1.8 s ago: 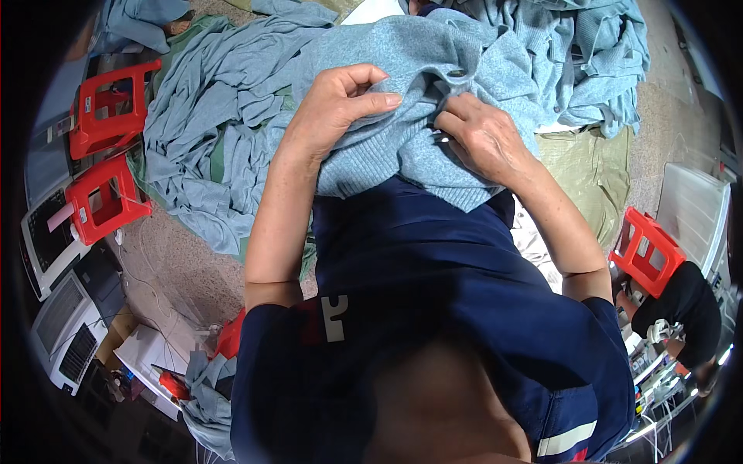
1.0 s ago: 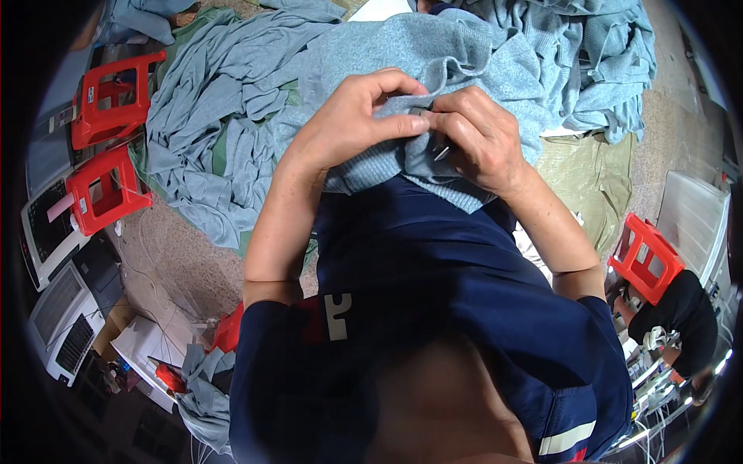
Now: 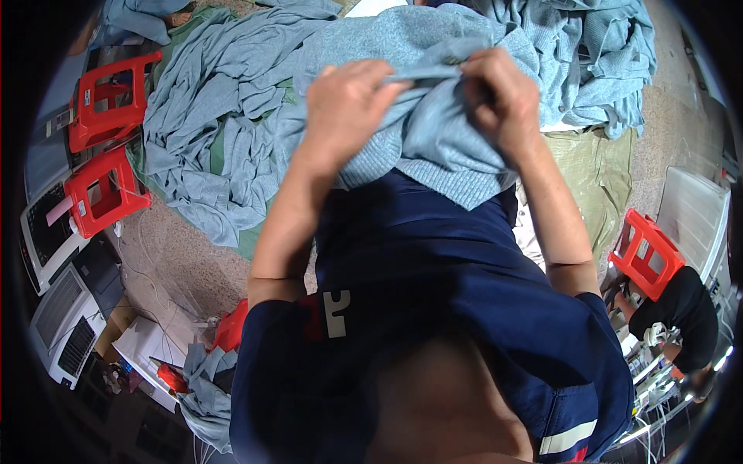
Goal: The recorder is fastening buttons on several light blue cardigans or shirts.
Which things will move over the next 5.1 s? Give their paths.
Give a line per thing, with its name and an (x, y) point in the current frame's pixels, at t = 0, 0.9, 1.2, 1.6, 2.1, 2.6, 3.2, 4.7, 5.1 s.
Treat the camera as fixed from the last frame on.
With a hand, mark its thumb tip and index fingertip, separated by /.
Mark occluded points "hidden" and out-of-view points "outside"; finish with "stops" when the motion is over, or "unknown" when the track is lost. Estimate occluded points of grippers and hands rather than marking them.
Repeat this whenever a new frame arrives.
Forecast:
light blue buttoned cardigan: (424, 90) (426, 96) (440, 99) (445, 98) (434, 92) (431, 89) (428, 89) (423, 90) (433, 93)
small metal thread snips: (462, 142) (487, 158) (560, 160) (502, 201) (478, 186) (478, 177) (478, 168) hidden (516, 189)
left hand: (403, 86)/(389, 85) (401, 89)/(405, 84) (404, 58)/(405, 57) (444, 98)/(446, 93) (447, 110)/(450, 113) (442, 146)/(443, 122) (439, 149)/(429, 117) (375, 88)/(376, 77) (383, 93)/(384, 78)
right hand: (474, 85)/(472, 72) (493, 148)/(486, 135) (501, 184)/(502, 189) (494, 166)/(487, 150) (461, 150)/(457, 132) (449, 146)/(448, 133) (462, 150)/(452, 135) (438, 145)/(434, 135) (497, 168)/(503, 163)

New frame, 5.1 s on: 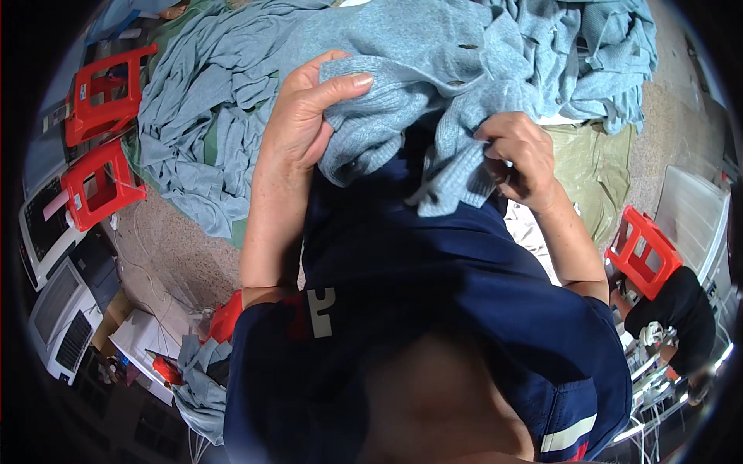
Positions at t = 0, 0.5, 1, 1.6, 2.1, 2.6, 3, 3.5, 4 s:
light blue buttoned cardigan: (418, 77) (421, 94) (418, 78) (422, 78) (394, 87) (410, 64) (408, 70) hidden hidden
small metal thread snips: (506, 176) (496, 210) hidden hidden hidden hidden hidden hidden hidden
left hand: (365, 77)/(367, 62) (388, 95)/(389, 75) (457, 144)/(454, 138) (444, 122)/(443, 113) (406, 117)/(408, 88) (421, 137)/(408, 126) (364, 104)/(351, 93) (377, 129)/(375, 121) (434, 208)/(428, 192)
right hand: (486, 154)/(492, 149) (474, 197)/(465, 181) (462, 171)/(467, 168) (464, 157)/(459, 132) (434, 120)/(450, 90) (428, 126)/(440, 113) (411, 123)/(405, 100) unknown

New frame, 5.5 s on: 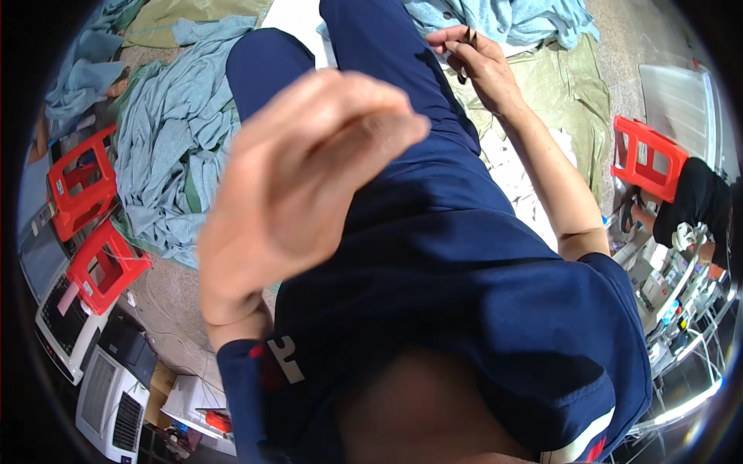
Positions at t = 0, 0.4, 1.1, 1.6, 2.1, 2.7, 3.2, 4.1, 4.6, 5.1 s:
light blue buttoned cardigan: hidden hidden hidden (198, 198) (226, 176) (231, 152) (180, 139) (275, 36) (317, 43) (289, 48)
small metal thread snips: (466, 55) (395, 46) (386, 51) (392, 50) (398, 48) (403, 3) (375, 25) outside outside (274, 71)
left hand: (389, 158)/(413, 137) outside unknown
right hand: (445, 45)/(426, 41) (386, 41)/(367, 40) (396, 53)/(373, 44) outside (391, 41)/(383, 40) (386, 13)/(380, 17) outside outside outside (251, 118)/(253, 70)

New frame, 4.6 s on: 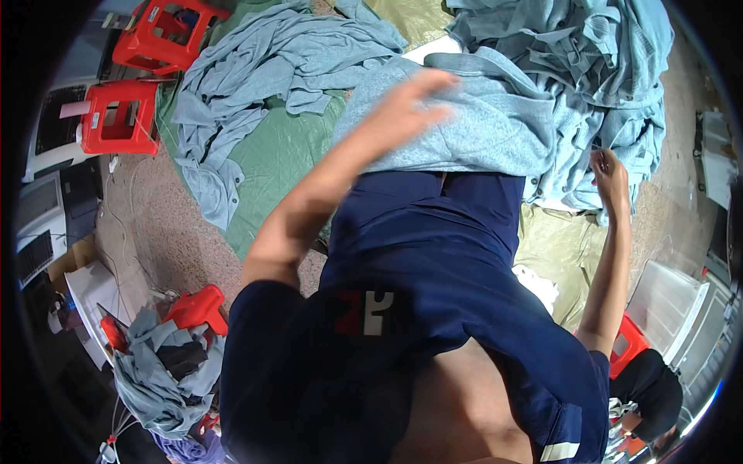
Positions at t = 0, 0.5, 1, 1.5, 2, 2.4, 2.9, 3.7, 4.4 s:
light blue buttoned cardigan: (464, 122) (463, 119) (457, 152) (465, 160) (464, 161) (461, 167) (451, 153) (461, 176) (393, 166)
small metal thread snips: (604, 165) (451, 130) hidden hidden hidden hidden hidden hidden hidden
left hand: (450, 115)/(460, 85) (411, 172)/(393, 141) (374, 170)/(374, 142) (361, 194)/(371, 153) (365, 193)/(375, 152) (361, 173)/(366, 140) (405, 49)/(397, 45) (280, 204)/(289, 211) (266, 113)/(266, 115)
right hand: (592, 158)/(594, 159) (417, 147)/(432, 110) (534, 190)/(535, 169) (558, 195)/(559, 191) (600, 201)/(587, 197) (553, 227)/(561, 229) (424, 211)/(407, 184) (563, 281)/(564, 268) (501, 214)/(500, 209)

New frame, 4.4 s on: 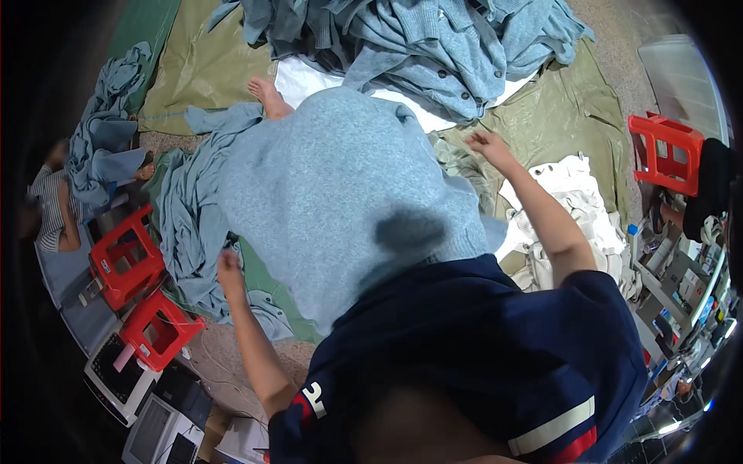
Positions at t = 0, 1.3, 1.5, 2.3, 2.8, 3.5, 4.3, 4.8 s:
light blue buttoned cardigan: (348, 197) (360, 192) (358, 196) (351, 181) (347, 192) (340, 210) (355, 179) (347, 185)
small metal thread snips: hidden hidden hidden (454, 209) (421, 107) (419, 77) (415, 42) (389, 130)
left hand: (232, 253)/(235, 253) (275, 258)/(238, 204) (258, 259)/(237, 202) (144, 312)/(147, 304) (188, 304)/(190, 297) (335, 211)/(335, 204) (287, 240)/(286, 236) (250, 254)/(252, 249)
right hand: (470, 147)/(467, 142) (426, 130)/(412, 138) (418, 114)/(403, 119) (458, 199)/(448, 189) (413, 119)/(399, 102) (379, 204)/(349, 223) (393, 54)/(383, 58) (414, 40)/(397, 46)

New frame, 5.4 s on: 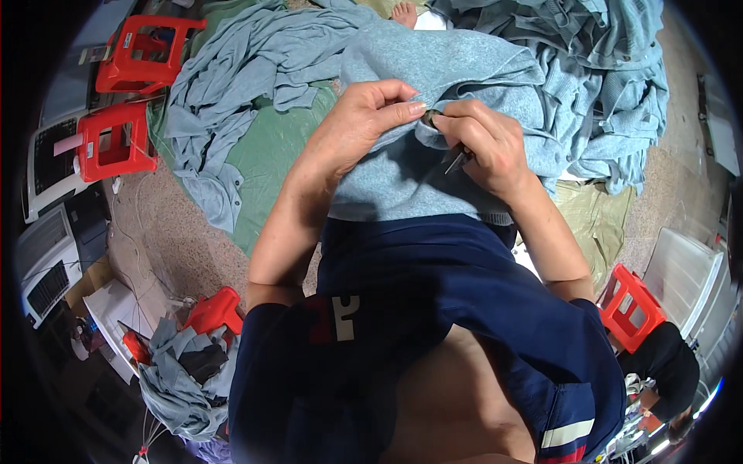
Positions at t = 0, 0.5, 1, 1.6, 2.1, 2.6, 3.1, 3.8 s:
small metal thread snips: (457, 160) (453, 124) (456, 145) (458, 169) (473, 119) (452, 130) (463, 125) (452, 165)
left hand: (424, 107)/(425, 112) (414, 135)/(413, 105) (403, 116)/(403, 108) (417, 128)/(421, 146) (428, 128)/(428, 138) (427, 129)/(428, 136) (423, 128)/(427, 134) (404, 130)/(402, 114)
right hand: (447, 132)/(444, 123) (429, 129)/(429, 107) (480, 122)/(469, 116) (449, 143)/(452, 137) (470, 129)/(471, 115) (459, 137)/(464, 126) (460, 133)/(463, 120) (450, 149)/(441, 136)

